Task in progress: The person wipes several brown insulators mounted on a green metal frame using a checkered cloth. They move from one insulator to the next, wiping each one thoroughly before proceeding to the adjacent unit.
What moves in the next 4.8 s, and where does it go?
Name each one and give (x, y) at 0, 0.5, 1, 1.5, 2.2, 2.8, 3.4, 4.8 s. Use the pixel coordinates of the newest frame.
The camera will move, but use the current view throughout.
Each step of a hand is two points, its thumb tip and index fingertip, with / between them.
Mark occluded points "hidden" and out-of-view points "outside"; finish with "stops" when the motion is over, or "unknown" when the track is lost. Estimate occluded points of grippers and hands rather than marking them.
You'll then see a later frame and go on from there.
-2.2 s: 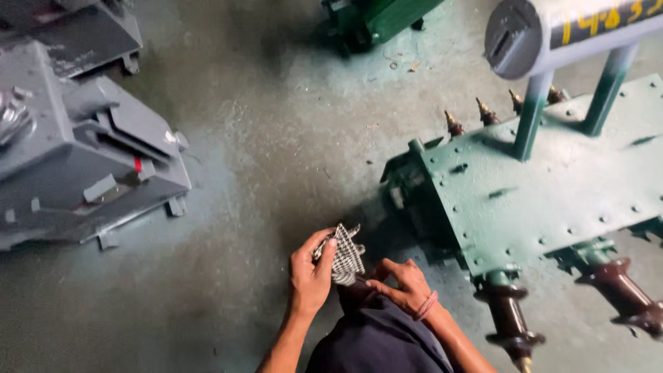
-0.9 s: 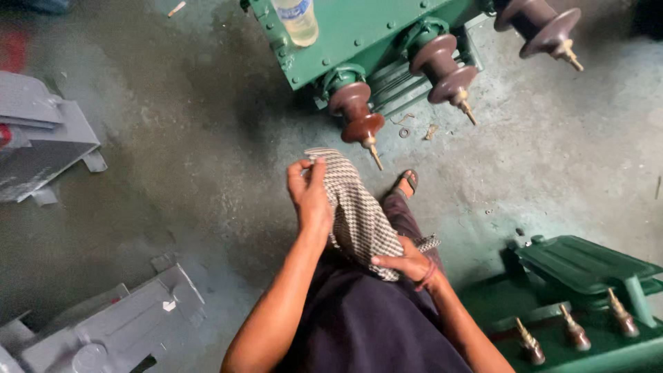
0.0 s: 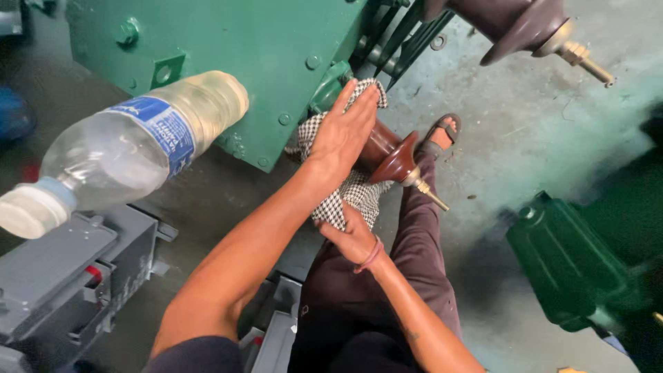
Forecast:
black-and-white checkered cloth: (347, 197) (330, 214) (342, 226) (328, 194) (333, 183) (334, 225) (379, 226) (333, 179)
left hand: (341, 145)/(362, 110) (309, 170)/(336, 139) (352, 176)/(390, 134) (357, 133)/(365, 119) (344, 141)/(352, 127) (334, 153)/(347, 116) (358, 176)/(337, 147) (344, 142)/(355, 139)
right hand: (322, 229)/(318, 210) (309, 255)/(305, 238) (343, 257)/(334, 228) (336, 243)/(332, 211) (339, 238)/(335, 204) (342, 272)/(342, 242) (382, 281)/(373, 243) (339, 236)/(335, 211)

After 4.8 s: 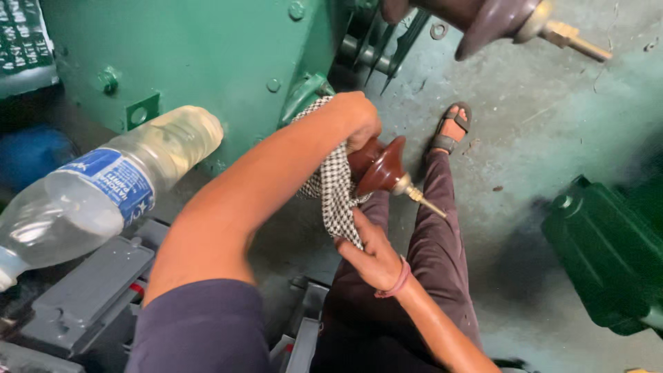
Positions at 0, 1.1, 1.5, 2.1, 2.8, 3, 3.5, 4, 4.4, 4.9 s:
black-and-white checkered cloth: (335, 184) (344, 197) (368, 242) (404, 239) (441, 177) (489, 115) (460, 172) (422, 82) (414, 81) (381, 60)
left hand: (346, 146)/(358, 141) (361, 134)/(350, 129) (349, 177)/(333, 151) (377, 149)/(351, 137) (347, 92)/(321, 133) (423, 42)/(369, 79) (417, 165)/(388, 122) (368, 92)/(327, 126) (403, 74)/(382, 86) (324, 118)/(318, 161)
right hand: (341, 244)/(336, 218) (347, 271)/(344, 255) (368, 304)/(360, 283) (401, 297)/(393, 276) (486, 217)/(465, 180) (527, 169)/(502, 146) (580, 275)/(548, 255) (539, 105)/(512, 100) (485, 133)/(482, 138) outside

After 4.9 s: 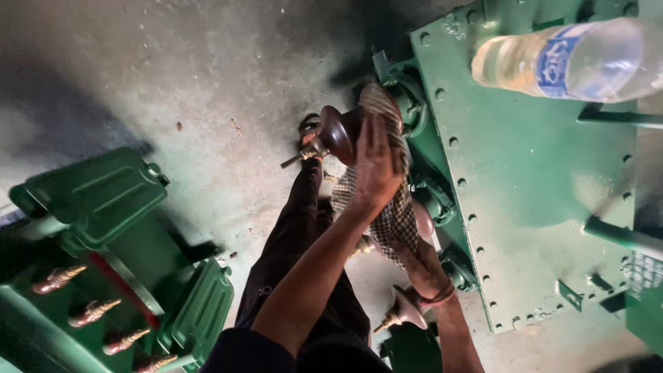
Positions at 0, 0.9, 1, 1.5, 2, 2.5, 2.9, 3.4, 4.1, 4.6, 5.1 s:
black-and-white checkered cloth: (397, 202) (382, 216) (382, 215) (392, 179) (395, 197) (381, 190) (382, 186) (369, 170) (368, 192) (374, 163) (363, 161)
left hand: (395, 143)/(374, 110) (396, 142)/(389, 110) (398, 138)/(383, 102) (388, 142)/(388, 129) (383, 143)/(373, 110) (376, 164)/(372, 131) (370, 164)/(370, 139) (359, 139)/(357, 144) (371, 129)/(364, 84) (352, 147)/(340, 92) (347, 123)/(336, 91)
right hand: (396, 245)/(390, 245) (386, 228)/(384, 218) (380, 239)/(376, 234) (377, 246)/(369, 231) (369, 251)/(363, 240) (356, 242)/(350, 230) (358, 228)/(351, 216) (353, 215)/(349, 210) (344, 234)/(341, 226) (348, 219)/(346, 211) (344, 215)/(352, 210)

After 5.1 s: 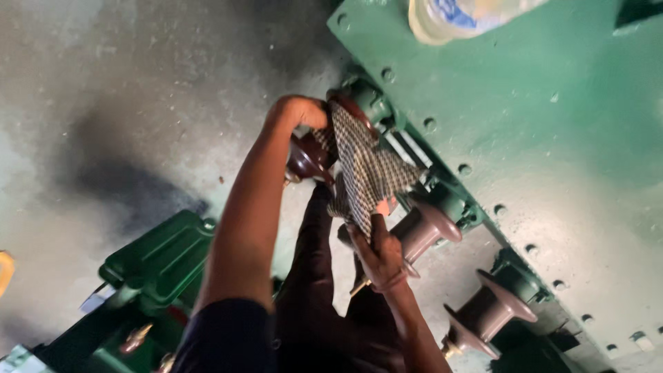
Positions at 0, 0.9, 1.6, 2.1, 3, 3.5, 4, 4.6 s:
black-and-white checkered cloth: (365, 166) (360, 158) (414, 208) (395, 185) (306, 148) (323, 159) (309, 140) (291, 145)
left hand: (336, 131)/(321, 102) (355, 170)/(361, 152) (379, 168)/(375, 133) (415, 160)/(404, 140) (356, 159)/(358, 139) (374, 150)/(368, 111) (371, 154)/(362, 126) (347, 158)/(346, 140)
right hand: (353, 231)/(366, 222) (331, 185)/(342, 180) (426, 278)/(421, 275) (402, 243)/(405, 233) (344, 214)/(346, 198) (327, 232)/(329, 214) (319, 228)/(322, 218) (294, 234)/(302, 220)

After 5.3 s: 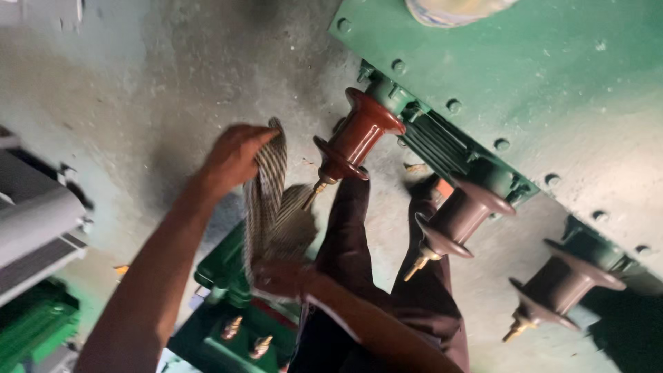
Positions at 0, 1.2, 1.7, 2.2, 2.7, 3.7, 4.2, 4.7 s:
black-and-white checkered cloth: (271, 207) (291, 192) (292, 194) (300, 194) (299, 198) (303, 179) (327, 158) (316, 166)
left hand: (263, 154)/(285, 129) (341, 167)/(342, 161) (329, 157)/(352, 151) (336, 175)/(346, 167) (340, 183)/(355, 176) (341, 158)/(342, 147) (350, 118)/(353, 114) (341, 121)/(348, 133)
right hand: (251, 287)/(252, 278) (242, 207)/(262, 185) (206, 228)/(226, 209) (211, 236)/(230, 218) (214, 221)/(230, 208) (224, 202)/(243, 193) (220, 191)/(236, 190) (210, 207)/(223, 203)

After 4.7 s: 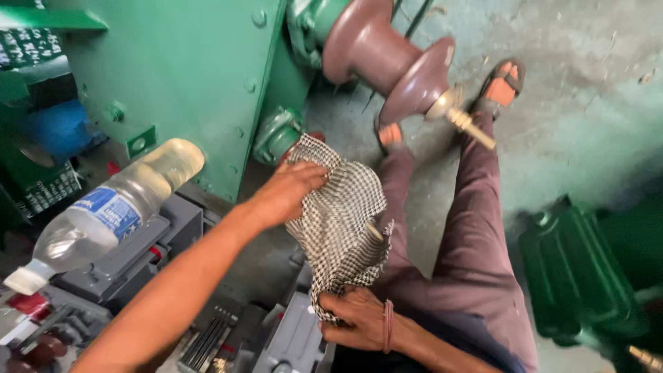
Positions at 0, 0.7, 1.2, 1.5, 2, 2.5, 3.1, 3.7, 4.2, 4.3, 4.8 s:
black-and-white checkered cloth: (340, 220) (303, 227) (303, 199) (291, 203) (296, 206) (339, 247) (351, 251) (319, 242) (302, 234) (317, 239) (379, 191)
left hand: (306, 190)/(323, 180) (323, 152)/(320, 141) (318, 146)/(311, 145) (306, 157)/(305, 156) (319, 161)/(323, 160) (320, 194)/(321, 188) (270, 134)/(276, 125) (330, 159)/(335, 140) (334, 154)/(337, 152) (338, 152)/(348, 136) (430, 98)/(457, 71)
right hand: (325, 328)/(333, 314) (251, 313)/(268, 311) (260, 276)/(270, 271) (255, 283)/(253, 274) (269, 280)/(279, 278) (294, 325)/(309, 325) (332, 320)/(333, 306) (296, 309)/(308, 307) (301, 307)/(310, 306) (320, 325)/(319, 315) (334, 265)/(343, 272)

